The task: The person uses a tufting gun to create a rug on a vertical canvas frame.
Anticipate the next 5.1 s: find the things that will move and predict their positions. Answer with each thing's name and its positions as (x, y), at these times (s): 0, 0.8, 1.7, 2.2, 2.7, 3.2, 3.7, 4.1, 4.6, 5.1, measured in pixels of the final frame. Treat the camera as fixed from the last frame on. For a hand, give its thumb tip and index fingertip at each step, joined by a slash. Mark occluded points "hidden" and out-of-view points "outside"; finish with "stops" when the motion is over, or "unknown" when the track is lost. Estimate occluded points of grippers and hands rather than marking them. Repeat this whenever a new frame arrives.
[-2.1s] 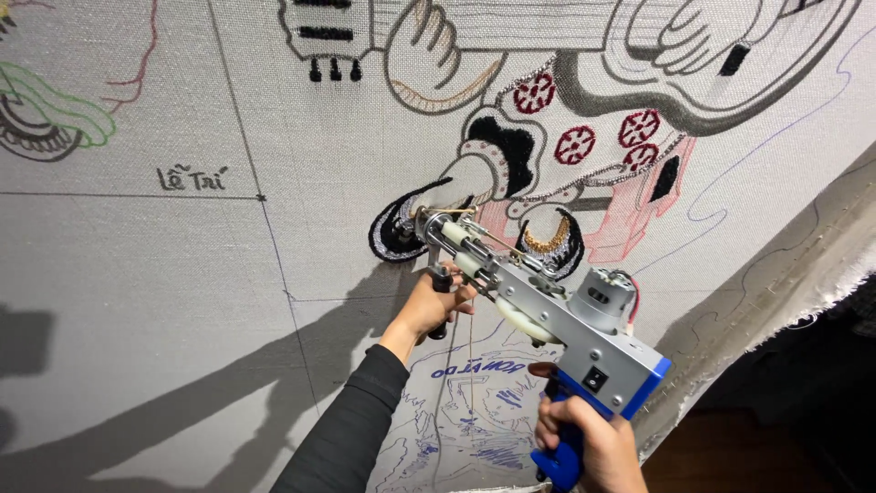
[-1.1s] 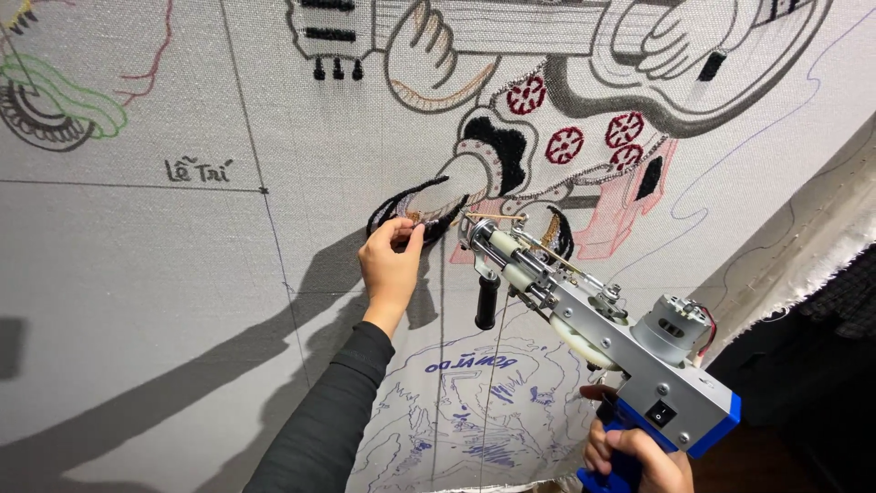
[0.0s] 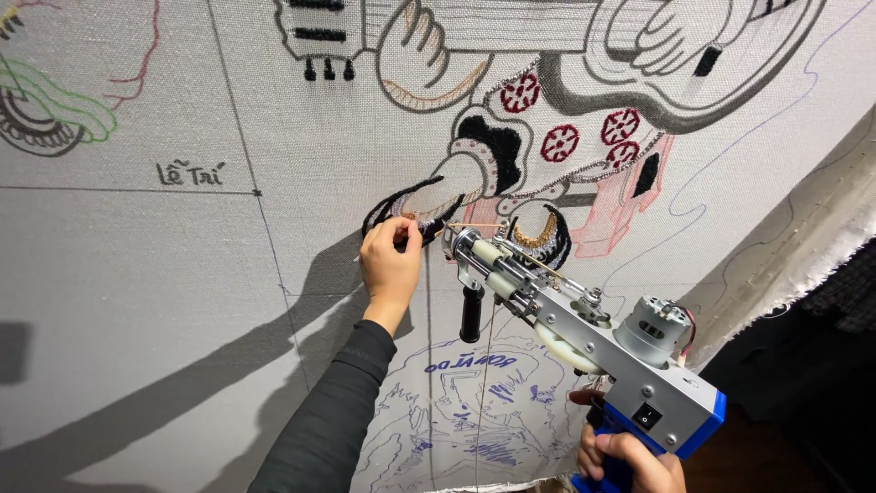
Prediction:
silver and blue tufting gun: (602, 349) (572, 332) (563, 323) (504, 328) (487, 336) (501, 332) (591, 343) (596, 344) (591, 346) (575, 344)
left hand: (415, 224)/(408, 226) (481, 299)/(481, 296) (479, 293)/(475, 293) (450, 282)/(449, 286) (435, 283)/(434, 285) (443, 283)/(439, 281) (488, 306)/(490, 310) (444, 254)/(446, 255) (423, 220)/(420, 224) (421, 261)/(418, 261)
right hand: (606, 441)/(586, 399) (577, 418)/(554, 380) (564, 402)/(546, 370) (515, 403)/(525, 384) (484, 409)/(498, 392) (500, 400)/(498, 379) (596, 441)/(570, 394) (601, 434)/(578, 389) (595, 437)/(572, 394) (585, 434)/(560, 390)

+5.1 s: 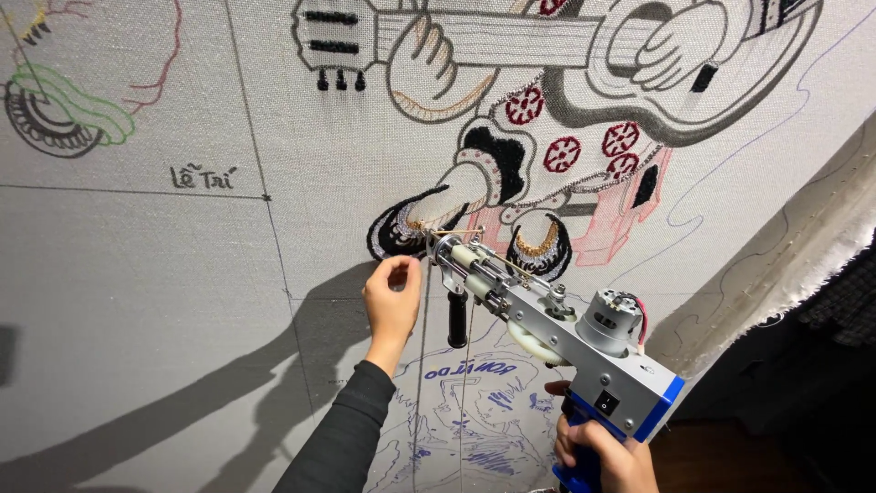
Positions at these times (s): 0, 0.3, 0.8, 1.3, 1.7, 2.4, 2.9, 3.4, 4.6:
silver and blue tufting gun: (567, 345) (575, 347) (565, 341) (561, 339) (556, 334) (497, 331) (499, 326) (551, 336) (553, 339)
left hand: (418, 264)/(415, 264) (425, 228)/(421, 234) (448, 297)/(446, 288) (476, 306)/(466, 296) (477, 306)/(465, 296) (447, 297)/(427, 282) (442, 286)/(420, 265) (467, 301)/(462, 299) (477, 307)/(477, 303)
right hand: (575, 431)/(552, 390) (581, 433)/(561, 393) (570, 428)/(549, 388) (566, 422)/(546, 384) (562, 420)/(541, 380) (489, 398)/(485, 374) (482, 395)/(478, 379) (548, 427)/(529, 387) (552, 424)/(535, 386)

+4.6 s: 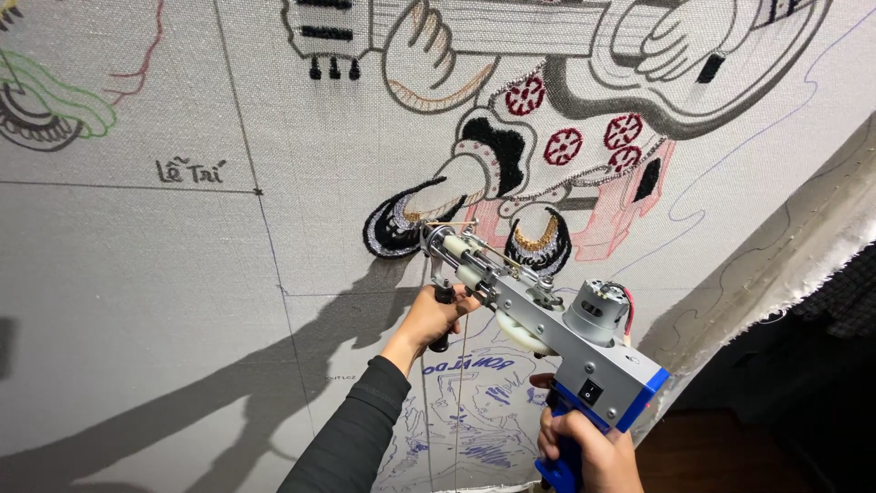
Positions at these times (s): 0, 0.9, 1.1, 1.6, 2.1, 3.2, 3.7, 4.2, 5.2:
silver and blue tufting gun: (556, 334) (498, 331) (501, 330) (566, 347) (576, 349) (505, 322) (516, 315) (578, 339) (573, 341)
left hand: (479, 302)/(479, 299) (433, 282)/(432, 279) (439, 279)/(438, 278) (473, 298)/(472, 300) (488, 309)/(485, 309) (450, 280)/(447, 285) (448, 273)/(443, 268) (482, 293)/(483, 299) (486, 308)/(481, 313)
right hand: (557, 421)/(538, 382) (494, 397)/(496, 369) (494, 397)/(491, 378) (569, 432)/(551, 387) (584, 441)/(566, 395) (505, 395)/(500, 373) (507, 388)/(502, 371) (585, 434)/(559, 382) (583, 433)/(559, 384)

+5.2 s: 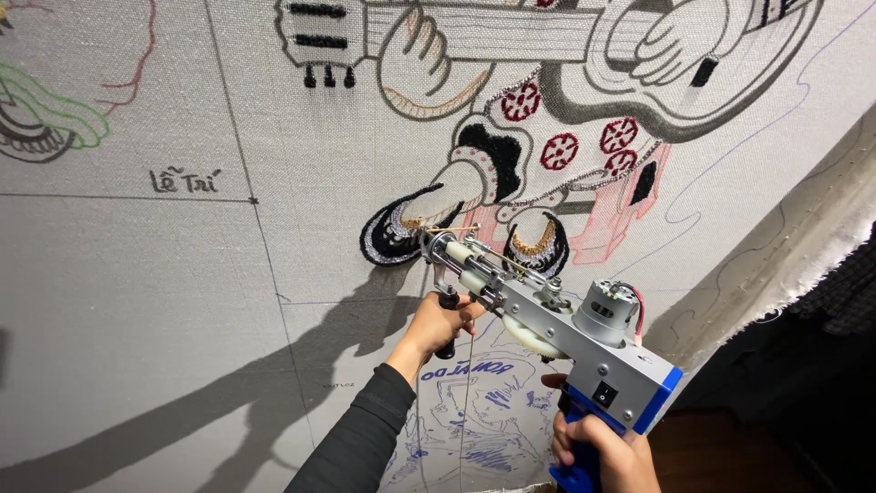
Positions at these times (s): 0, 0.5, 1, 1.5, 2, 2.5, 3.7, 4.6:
silver and blue tufting gun: (565, 340) (512, 323) (516, 320) (567, 336) (579, 343) (570, 339) (524, 318) (633, 353)
left hand: (480, 308)/(475, 314) (450, 286)/(442, 289) (448, 279)/(448, 280) (476, 297)/(468, 299) (492, 306)/(488, 314) (491, 307)/(485, 312) (452, 280)/(449, 274) (494, 287)/(493, 283)
right hand: (575, 428)/(551, 381) (505, 396)/(494, 368) (504, 398)/(500, 379) (570, 421)/(551, 382) (588, 433)/(568, 392) (577, 430)/(552, 386) (510, 393)/(504, 377) (636, 452)/(605, 404)

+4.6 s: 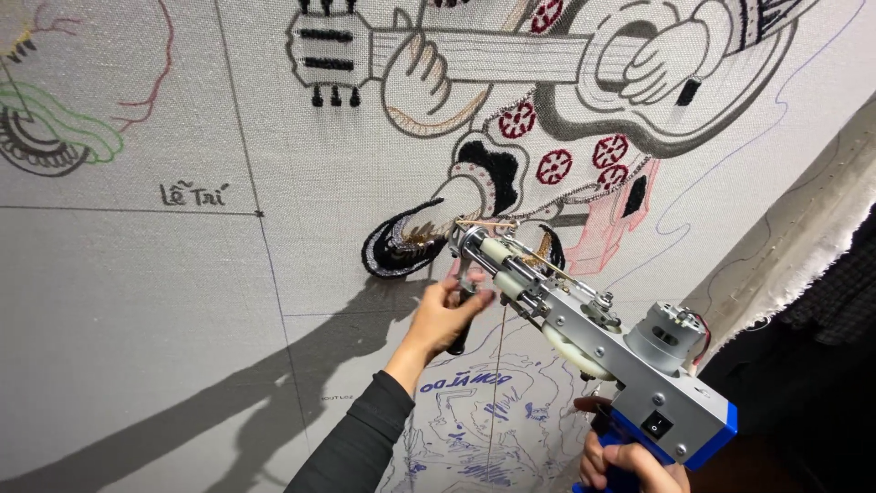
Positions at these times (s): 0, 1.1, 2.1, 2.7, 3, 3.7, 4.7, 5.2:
silver and blue tufting gun: (615, 356) (615, 368) (616, 365) (599, 360) (582, 351) (578, 344) (516, 331) (511, 330)
left hand: (481, 294)/(481, 291) (428, 246)/(415, 245) (426, 229)/(416, 231) (469, 311)/(469, 292) (489, 322)/(489, 321) (486, 322)/(483, 328) (447, 297)/(441, 297) (439, 293)/(432, 286)
right hand: (618, 451)/(590, 407) (620, 460)/(590, 417) (624, 455)/(594, 416) (612, 461)/(583, 413) (596, 442)/(566, 405) (590, 434)/(560, 396) (501, 400)/(494, 377) (488, 394)/(484, 387)

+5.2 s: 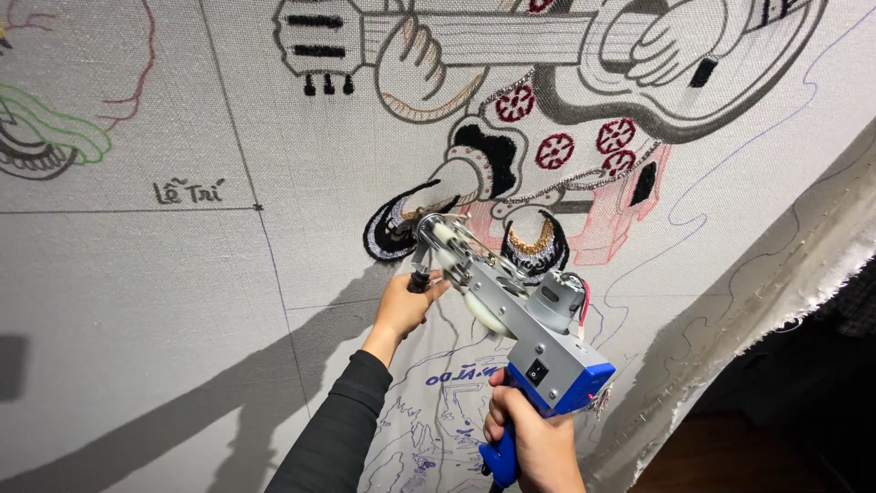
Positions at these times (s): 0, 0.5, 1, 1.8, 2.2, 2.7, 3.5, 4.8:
silver and blue tufting gun: (523, 325) (537, 328) (612, 346) (575, 341) (514, 336) (513, 334) (592, 361) (552, 334)
left hand: (449, 286)/(442, 278) (459, 288)/(451, 295) (505, 310)/(506, 315) (491, 315)/(487, 313) (453, 293)/(446, 294) (444, 287)/(441, 278) (492, 309)/(478, 320) (479, 302)/(477, 302)
right hand: (498, 390)/(495, 383) (516, 398)/(506, 376) (605, 438)/(584, 406) (572, 425)/(553, 394) (499, 405)/(500, 375) (487, 402)/(489, 388) (608, 421)/(587, 401) (545, 410)/(532, 384)

